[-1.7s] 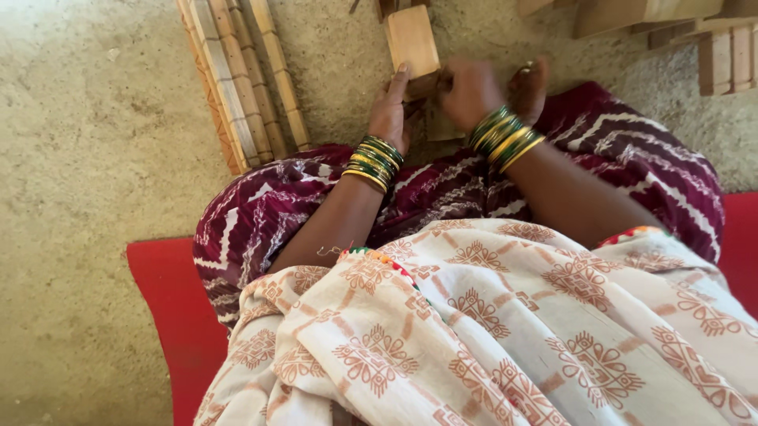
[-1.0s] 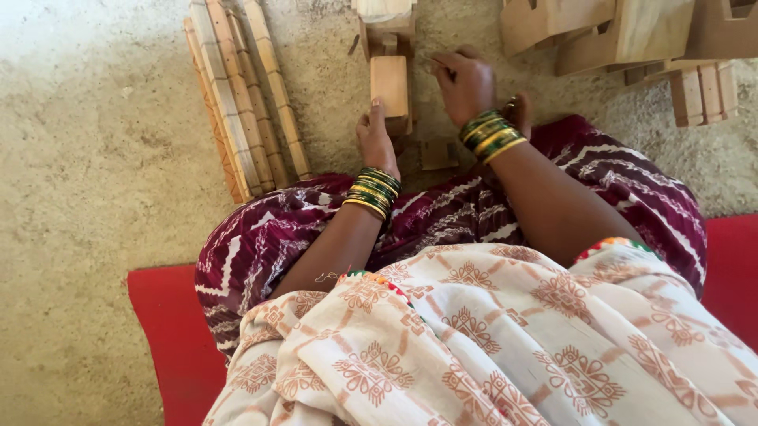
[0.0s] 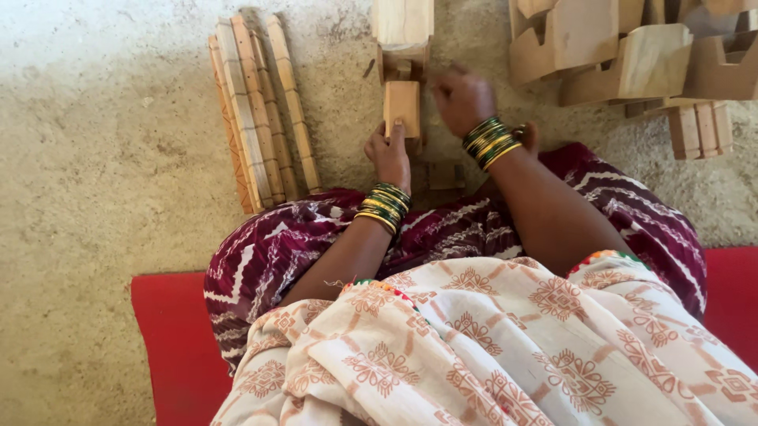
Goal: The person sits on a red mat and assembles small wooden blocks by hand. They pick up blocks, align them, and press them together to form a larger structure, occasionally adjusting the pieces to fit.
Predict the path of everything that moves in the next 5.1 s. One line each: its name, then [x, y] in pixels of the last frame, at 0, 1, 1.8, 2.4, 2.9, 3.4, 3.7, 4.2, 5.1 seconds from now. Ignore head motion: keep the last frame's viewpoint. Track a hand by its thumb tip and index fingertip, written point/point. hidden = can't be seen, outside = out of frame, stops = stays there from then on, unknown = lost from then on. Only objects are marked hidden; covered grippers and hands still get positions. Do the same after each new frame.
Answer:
wooden toy truck body: [403, 77] [420, 80] [429, 70] [428, 68] [428, 68] [430, 69] [443, 64] [447, 67] [449, 70]
small reddish sandpaper piece: [420, 85] [430, 61] [417, 66] [422, 69] [426, 72] [436, 73] [451, 71] [459, 54] [477, 13]
left hand: [397, 120]/[386, 122] [425, 125]/[405, 126] [439, 120]/[417, 115] [434, 121]/[417, 113] [435, 117]/[416, 112] [433, 117]/[416, 110] [432, 111]/[421, 103] [435, 111]/[425, 106] [444, 114]/[428, 108]
right hand: [440, 85]/[432, 78] [436, 77]/[430, 64] [428, 69]/[421, 64] [434, 118]/[417, 80] [434, 76]/[432, 68] [441, 78]/[434, 72] [453, 71]/[451, 69] [527, 2]/[521, 19] [485, 49]/[474, 10]

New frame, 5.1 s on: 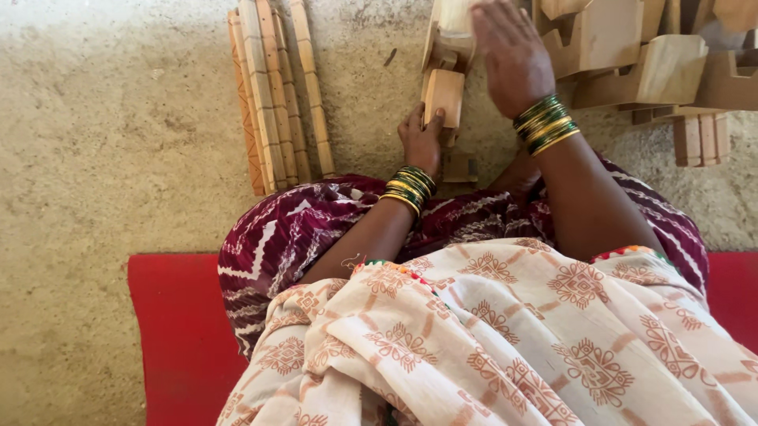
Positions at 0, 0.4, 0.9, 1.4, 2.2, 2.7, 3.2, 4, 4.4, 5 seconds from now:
wooden toy truck body: [447, 66] [444, 67] [450, 64] [449, 65] [448, 58] [444, 75] [444, 82] [448, 76] stops
small reddish sandpaper piece: [477, 9] [471, 23] [464, 40] [458, 55] [438, 54] [465, 114] [474, 114] [447, 113] [481, 93] [492, 79]
left hand: [438, 111]/[423, 104] [435, 108]/[420, 102] [439, 108]/[422, 101] [437, 111]/[423, 105] [417, 104]/[421, 108] [417, 111]/[414, 107] [420, 107]/[425, 118] [420, 102]/[433, 97] [421, 102]/[442, 104] [421, 100]/[442, 98]
right hand: [483, 46]/[474, 7] [447, 21]/[441, 11] [480, 57]/[477, 50] [470, 64]/[462, 49] [457, 76]/[438, 60] [469, 124]/[460, 108] [473, 112]/[467, 103] [445, 143]/[434, 128] [487, 92]/[481, 81] [501, 79]/[488, 78]

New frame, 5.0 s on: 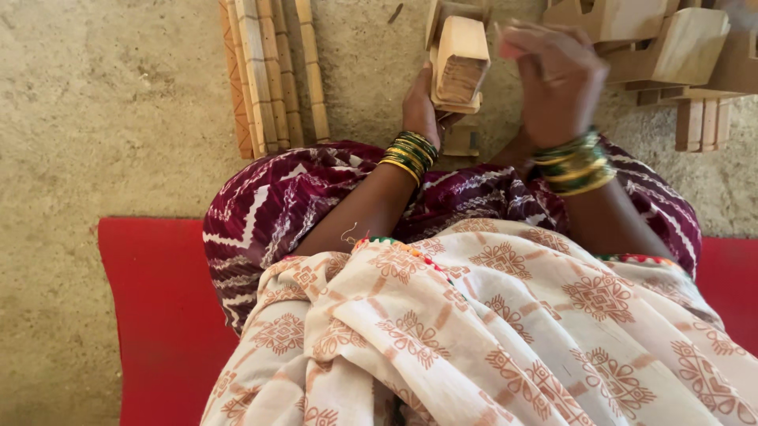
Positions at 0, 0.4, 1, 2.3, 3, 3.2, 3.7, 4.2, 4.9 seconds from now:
wooden toy truck body: [459, 47] [464, 47] [475, 85] [476, 76] [478, 69] [476, 61] [476, 58] [481, 39] [481, 39]
small reddish sandpaper piece: [509, 45] [471, 44] [459, 66] hidden [544, 39] [465, 72] hidden hidden hidden
left hand: [425, 65]/[448, 66] [432, 70]/[448, 69] [397, 75]/[436, 90] [391, 75]/[425, 89] [401, 77]/[410, 88] [403, 71]/[411, 82] [406, 72]/[415, 84] [432, 60]/[460, 62] [433, 73]/[460, 76]
right hand: [520, 46]/[506, 44] [477, 70]/[467, 62] [462, 60]/[464, 71] [496, 16]/[489, 21] [555, 45]/[546, 42] [483, 93]/[472, 85] [474, 85]/[462, 84] [502, 54]/[497, 43] [491, 32]/[476, 33]

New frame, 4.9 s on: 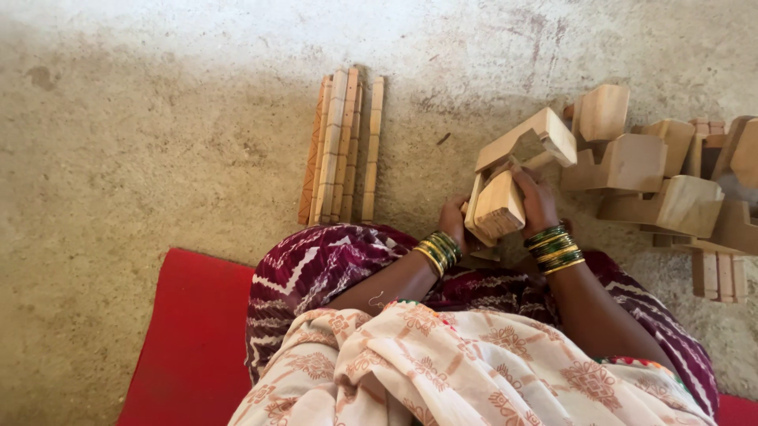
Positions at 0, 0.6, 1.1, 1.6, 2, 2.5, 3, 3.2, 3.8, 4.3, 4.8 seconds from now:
wooden toy truck body: [512, 175] [507, 181] [484, 192] [465, 192] [477, 179] [469, 177] [433, 177] [439, 177] [462, 198] [465, 190] [465, 203]
small reddish sandpaper piece: hidden hidden [502, 189] hidden hidden hidden hidden [559, 235] stops
folded sandpaper piece with tan backing: [486, 252] [486, 252] [486, 252] [520, 268] [531, 246] [531, 244] hidden hidden hidden [451, 234] [498, 236]
left hand: [468, 194]/[492, 200] [485, 194]/[503, 209] [457, 181]/[489, 196] [430, 205]/[469, 213] [447, 198]/[481, 190] [447, 193]/[480, 195] [412, 201]/[449, 195] [417, 204]/[451, 202] [435, 200]/[465, 199] [454, 202]/[491, 206] [438, 205]/[464, 211]
right hand: [519, 172]/[507, 171] [520, 166]/[512, 167] [514, 202]/[507, 191] [544, 274]/[546, 264] [553, 242]/[550, 238] [542, 250]/[551, 250] [476, 283]/[470, 273] [476, 292]/[466, 280] [524, 249]/[522, 235] [480, 251]/[465, 239] [507, 229]/[507, 235]

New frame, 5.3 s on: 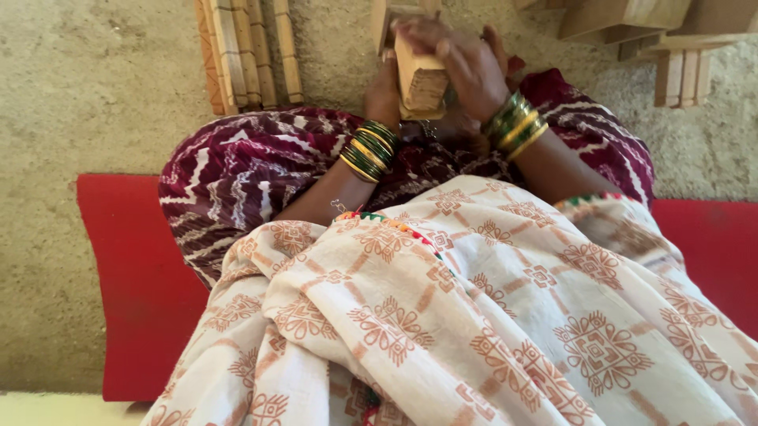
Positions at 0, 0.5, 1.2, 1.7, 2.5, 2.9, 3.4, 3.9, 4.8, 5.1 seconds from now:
wooden toy truck body: [418, 57] [416, 58] [408, 61] [413, 62] [409, 66] [412, 54] [415, 48] [445, 36] [450, 3] [453, 52]
folded sandpaper piece with tan backing: [409, 30] [441, 40] hidden hidden hidden [446, 85] [435, 82] [421, 79] [410, 40] [459, 18]
left hand: [387, 53]/[411, 62] [386, 55]/[409, 60] [379, 61]/[402, 59] [378, 59]/[398, 52] [372, 61]/[401, 63] [372, 56]/[401, 53] [374, 53]/[410, 56] [395, 57]/[410, 47] [432, 56]/[428, 25] [437, 53]/[418, 42]
right hand: [438, 47]/[410, 28] [442, 49]/[434, 39] [439, 67]/[435, 58] [448, 54]/[438, 42] [458, 102]/[447, 100] [454, 85]/[447, 77] [426, 115]/[416, 103] [441, 79]/[432, 80] [415, 34]/[417, 42] [461, 27]/[455, 20]

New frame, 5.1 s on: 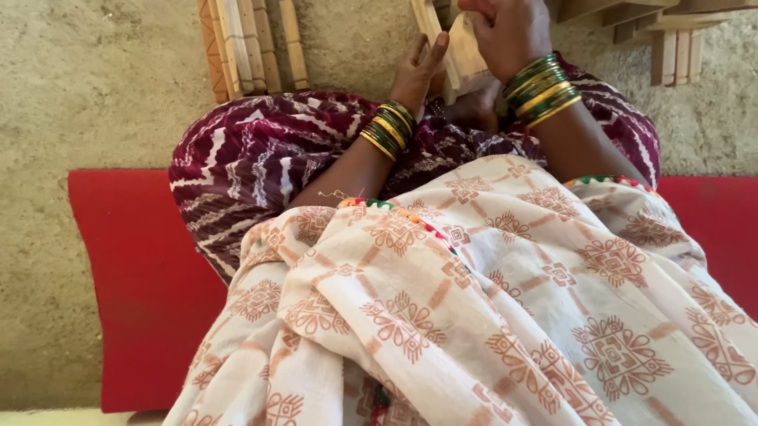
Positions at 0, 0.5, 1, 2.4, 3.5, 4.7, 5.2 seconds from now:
wooden toy truck body: [459, 41] [451, 19] [450, 10] [450, 10] [457, 16] outside [445, 3]
folded sandpaper piece with tan backing: [470, 5] [468, 33] hidden outside hidden outside outside
left hand: [446, 41]/[422, 33] [432, 47]/[420, 17] [433, 58]/[421, 4] [410, 43]/[433, 34] [415, 46]/[441, 38] [400, 33]/[440, 23] [397, 29]/[457, 18]
right hand: [472, 13]/[466, 7] [473, 53]/[469, 43] [465, 58]/[454, 16] outside outside outside outside

